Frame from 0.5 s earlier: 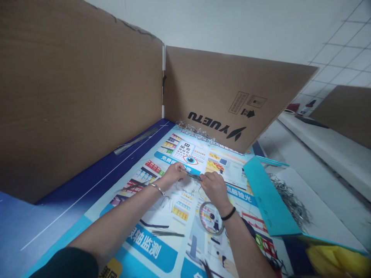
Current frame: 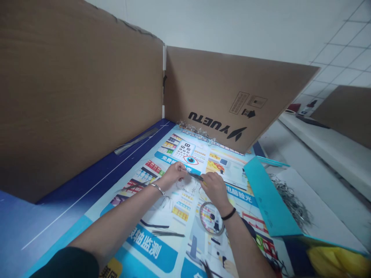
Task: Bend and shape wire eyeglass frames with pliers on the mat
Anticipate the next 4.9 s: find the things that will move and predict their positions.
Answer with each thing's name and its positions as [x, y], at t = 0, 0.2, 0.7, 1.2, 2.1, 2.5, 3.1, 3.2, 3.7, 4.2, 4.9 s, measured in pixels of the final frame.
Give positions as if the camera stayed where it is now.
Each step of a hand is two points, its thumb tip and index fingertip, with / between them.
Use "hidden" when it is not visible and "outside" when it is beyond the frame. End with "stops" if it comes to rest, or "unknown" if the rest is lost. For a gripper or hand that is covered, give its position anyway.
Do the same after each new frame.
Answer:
needle-nose pliers: [199, 178] [199, 178] [199, 178] [199, 179] [209, 175] [210, 175] [208, 177] [208, 178] [207, 179] [209, 180] [203, 182]
left hand: [187, 174]/[184, 170] [187, 174]/[184, 170] [188, 174]/[185, 171] [187, 176]/[185, 172] [187, 169]/[181, 166] [193, 177]/[190, 173] [190, 175]/[187, 172] [190, 175]/[188, 172] [189, 173]/[186, 171] [189, 173]/[186, 170] [191, 179]/[192, 173]
right hand: [201, 180]/[201, 177] [201, 181]/[201, 177] [201, 181]/[201, 177] [202, 180]/[201, 178] [208, 177]/[208, 173] [206, 176]/[206, 174] [208, 179]/[208, 176] [208, 180]/[207, 177] [208, 181]/[208, 178] [208, 181]/[207, 179] [204, 183]/[203, 181]

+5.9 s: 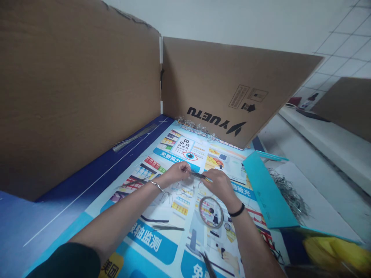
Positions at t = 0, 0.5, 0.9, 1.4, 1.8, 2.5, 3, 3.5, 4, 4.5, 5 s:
left hand: [189, 176]/[190, 174] [193, 171]/[192, 174] [190, 166]/[189, 170] [189, 165]/[189, 167] [190, 166]/[191, 169] stops

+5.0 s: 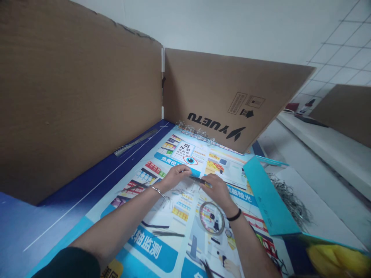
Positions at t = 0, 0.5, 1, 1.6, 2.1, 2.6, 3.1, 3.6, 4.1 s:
needle-nose pliers: [202, 181] [202, 181] [203, 180] [202, 181] [202, 180] [207, 177] [206, 178] [206, 177] [197, 188]
thin wire eyeglass frame: [190, 179] [191, 179] [190, 178] [190, 179] [190, 179] [190, 178] [189, 179] [189, 178] [184, 175]
left hand: [191, 172]/[190, 175] [191, 172]/[191, 174] [190, 171]/[190, 173] [191, 173]/[191, 174] [191, 173]/[191, 173] [185, 171]/[185, 172] [184, 173]/[185, 175] [187, 172]/[188, 172] [185, 165]/[184, 166]
right hand: [201, 184]/[200, 181] [201, 183]/[201, 180] [202, 183]/[202, 179] [202, 183]/[201, 180] [203, 182]/[202, 179] [207, 180]/[206, 176] [206, 180]/[205, 177] [206, 179]/[206, 176] [197, 190]/[196, 188]

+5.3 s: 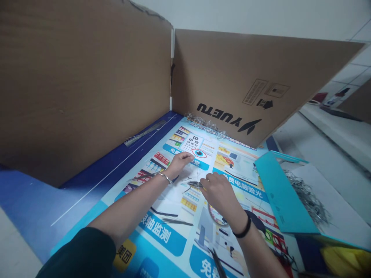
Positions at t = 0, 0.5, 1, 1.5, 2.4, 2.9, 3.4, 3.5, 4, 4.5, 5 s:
needle-nose pliers: [198, 185] [196, 185] [197, 187] [190, 188] [207, 177] [200, 186] [200, 188] [204, 188] [204, 202] [204, 195] [208, 196]
right hand: [203, 187]/[204, 187] [202, 187]/[203, 189] [199, 188]/[203, 188] [194, 189]/[196, 189] [206, 179]/[205, 176] [200, 188]/[199, 186] [199, 190]/[202, 189] [204, 191]/[206, 189] [209, 203]/[210, 203] [208, 197]/[211, 198] [210, 199]/[215, 200]

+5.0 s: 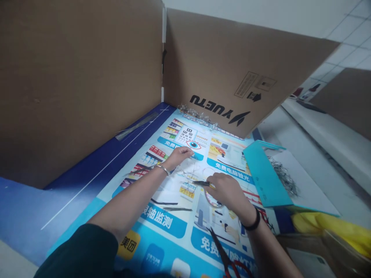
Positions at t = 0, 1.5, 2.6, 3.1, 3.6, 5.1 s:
needle-nose pliers: [205, 184] [206, 186] [208, 179] [211, 159] [209, 159] [208, 165]
right hand: [207, 186]/[211, 187] [205, 189]/[205, 191] [208, 181]/[208, 180] [212, 162]/[211, 160] [210, 162]/[208, 161] [209, 167]/[210, 167]

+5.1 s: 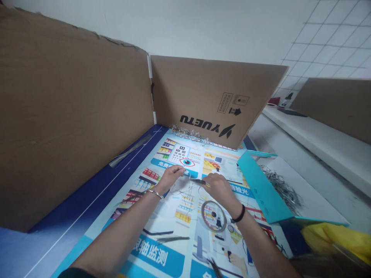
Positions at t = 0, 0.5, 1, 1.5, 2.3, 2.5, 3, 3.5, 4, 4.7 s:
right hand: [203, 184]/[205, 185] [206, 185]/[206, 184] [205, 186]/[206, 187] [207, 185]/[208, 186] [206, 186]/[206, 185] [205, 187]/[206, 187] [204, 191]/[207, 194] [204, 191]/[206, 194] [204, 189]/[206, 192] [202, 187]/[204, 189]

